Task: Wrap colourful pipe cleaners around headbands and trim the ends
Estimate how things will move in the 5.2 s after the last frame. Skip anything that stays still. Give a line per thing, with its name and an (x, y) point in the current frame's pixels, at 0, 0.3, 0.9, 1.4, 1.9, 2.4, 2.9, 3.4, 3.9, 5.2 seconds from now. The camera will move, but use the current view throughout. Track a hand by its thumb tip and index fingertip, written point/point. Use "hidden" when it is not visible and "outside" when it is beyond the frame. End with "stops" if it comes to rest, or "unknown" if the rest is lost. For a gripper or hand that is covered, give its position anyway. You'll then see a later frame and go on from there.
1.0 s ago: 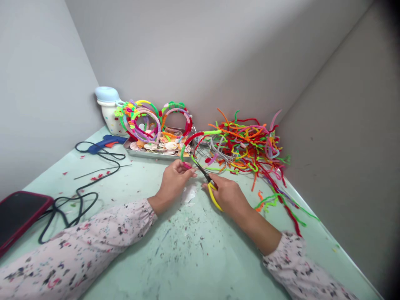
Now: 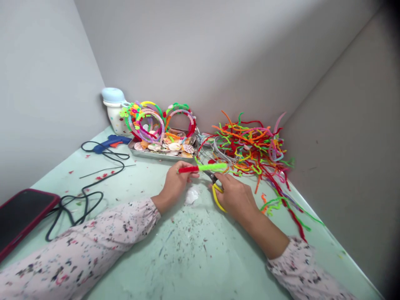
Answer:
multicoloured pipe-cleaner headband: (183, 170) (181, 167) (180, 166) (177, 165) (177, 165) (177, 166) (171, 164) (172, 164) stops
left hand: (194, 167)/(194, 168) (193, 166)/(193, 166) (194, 164)/(194, 166) (192, 166)/(192, 166) (189, 159)/(192, 164) (191, 163)/(193, 165) (188, 163)/(189, 161) (188, 163)/(189, 161) (188, 164)/(190, 161) (191, 167)/(192, 164)
right hand: (214, 185)/(214, 176) (210, 188)/(212, 176) (213, 192)/(210, 181) (212, 186)/(210, 176) (209, 192)/(208, 180) (211, 188)/(210, 179) (211, 181)/(200, 189) stops

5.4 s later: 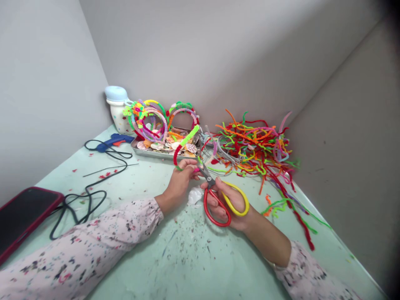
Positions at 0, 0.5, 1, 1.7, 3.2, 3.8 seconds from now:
multicoloured pipe-cleaner headband: (176, 165) (178, 166) (178, 166) (180, 169) (185, 173) (187, 174)
red and yellow handled scissors: (211, 182) (211, 181) (211, 182) (210, 182) (212, 179) (242, 170)
left hand: (196, 167)/(197, 163) (199, 167)/(198, 161) (198, 168)/(197, 160) (199, 168)/(198, 160) (204, 170)/(201, 162) (207, 174)/(208, 169)
right hand: (216, 177)/(203, 187) (217, 176)/(206, 187) (215, 177)/(206, 188) (214, 178)/(206, 188) (215, 177)/(209, 186) (226, 174)/(233, 168)

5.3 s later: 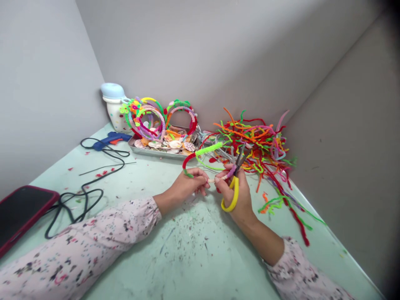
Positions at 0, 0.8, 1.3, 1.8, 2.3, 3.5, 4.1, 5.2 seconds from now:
multicoloured pipe-cleaner headband: (186, 172) (175, 163) (178, 167) (178, 168) (178, 168) (173, 165) (177, 167) (185, 171)
red and yellow handled scissors: (236, 172) (218, 182) (211, 180) (210, 179) (211, 180) (210, 182) (213, 179) (210, 181)
left hand: (208, 180)/(208, 181) (193, 161)/(198, 170) (198, 166)/(198, 176) (203, 170)/(198, 179) (202, 168)/(198, 177) (196, 164)/(194, 174) (197, 166)/(196, 175) (199, 173)/(199, 179)
right hand: (218, 178)/(225, 168) (221, 185)/(210, 185) (216, 175)/(205, 187) (217, 173)/(209, 190) (215, 175)/(205, 185) (215, 178)/(204, 188) (208, 184)/(205, 184) (217, 191)/(214, 178)

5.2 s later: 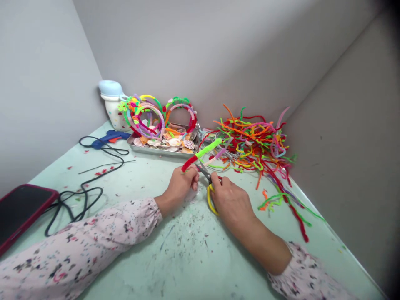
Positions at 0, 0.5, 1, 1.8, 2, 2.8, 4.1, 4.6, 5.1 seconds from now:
multicoloured pipe-cleaner headband: (184, 168) (186, 169) (179, 165) (190, 177) (189, 174) (180, 167) (190, 175) (193, 175) (195, 170)
red and yellow handled scissors: (209, 179) (210, 180) (231, 167) (230, 167) (228, 165) (236, 162) (232, 164) (232, 165) (241, 163)
left hand: (199, 171)/(198, 177) (198, 171)/(198, 179) (198, 169)/(200, 173) (207, 177)/(210, 180) (206, 176)/(209, 179) (200, 170)/(204, 169) (205, 177)/(209, 176) (206, 179)/(210, 179) (209, 174)/(208, 176)
right hand: (217, 189)/(214, 176) (222, 190)/(214, 178) (220, 174)/(223, 164) (216, 172)/(220, 164) (215, 173)/(219, 163) (225, 170)/(228, 163) (220, 174)/(223, 164) (220, 174)/(225, 163) (227, 168)/(233, 161)

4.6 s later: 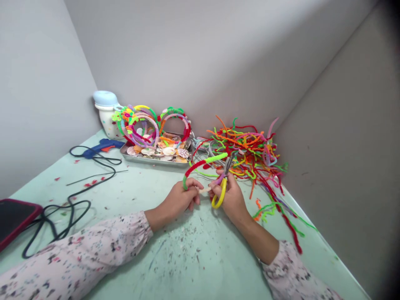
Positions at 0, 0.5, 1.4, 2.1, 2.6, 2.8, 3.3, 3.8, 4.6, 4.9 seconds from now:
multicoloured pipe-cleaner headband: (186, 186) (188, 181) (188, 180) (191, 178) (201, 173) (202, 173) (199, 174) (193, 178) (191, 178) (186, 176)
red and yellow handled scissors: (225, 175) (233, 173) (235, 178) (238, 176) (244, 171) (243, 172) (240, 171) (238, 173) (238, 174) (233, 181)
left hand: (199, 190)/(203, 190) (201, 185)/(201, 186) (189, 177)/(190, 180) (190, 177)/(191, 180) (192, 177)/(192, 185) (197, 181)/(193, 192) (202, 188)/(200, 182) (200, 188)/(200, 187) (202, 185)/(199, 192) (200, 183)/(197, 194)
right hand: (213, 184)/(218, 173) (220, 179)/(225, 171) (219, 187)/(226, 173) (224, 181)/(232, 169) (229, 176)/(235, 171) (229, 176)/(235, 172) (227, 178)/(232, 171) (223, 177)/(231, 170) (223, 179)/(231, 168) (218, 186)/(229, 172)

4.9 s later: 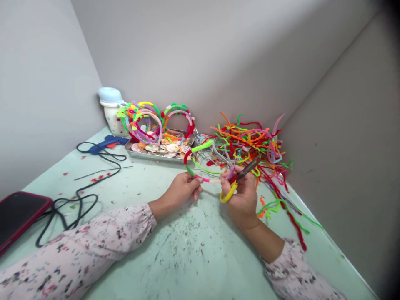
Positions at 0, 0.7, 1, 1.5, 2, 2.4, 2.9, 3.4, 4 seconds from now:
multicoloured pipe-cleaner headband: (190, 172) (191, 168) (202, 164) (191, 169) (188, 168) (189, 173) (198, 166) (186, 172) (187, 172)
red and yellow handled scissors: (238, 177) (240, 174) (246, 171) (240, 174) (233, 181) (239, 175) (244, 171) (236, 177) (235, 177)
left hand: (204, 179)/(201, 190) (203, 178)/(200, 182) (202, 180)/(200, 184) (202, 178)/(201, 180) (200, 179)/(198, 181) (200, 182)/(199, 188) stops
right hand: (223, 182)/(233, 168) (223, 179)/(234, 169) (228, 175)/(239, 166) (223, 179)/(233, 168) (220, 184)/(228, 171) (223, 179)/(233, 167) (228, 175)/(237, 165) (220, 183)/(229, 171) (220, 183)/(228, 170)

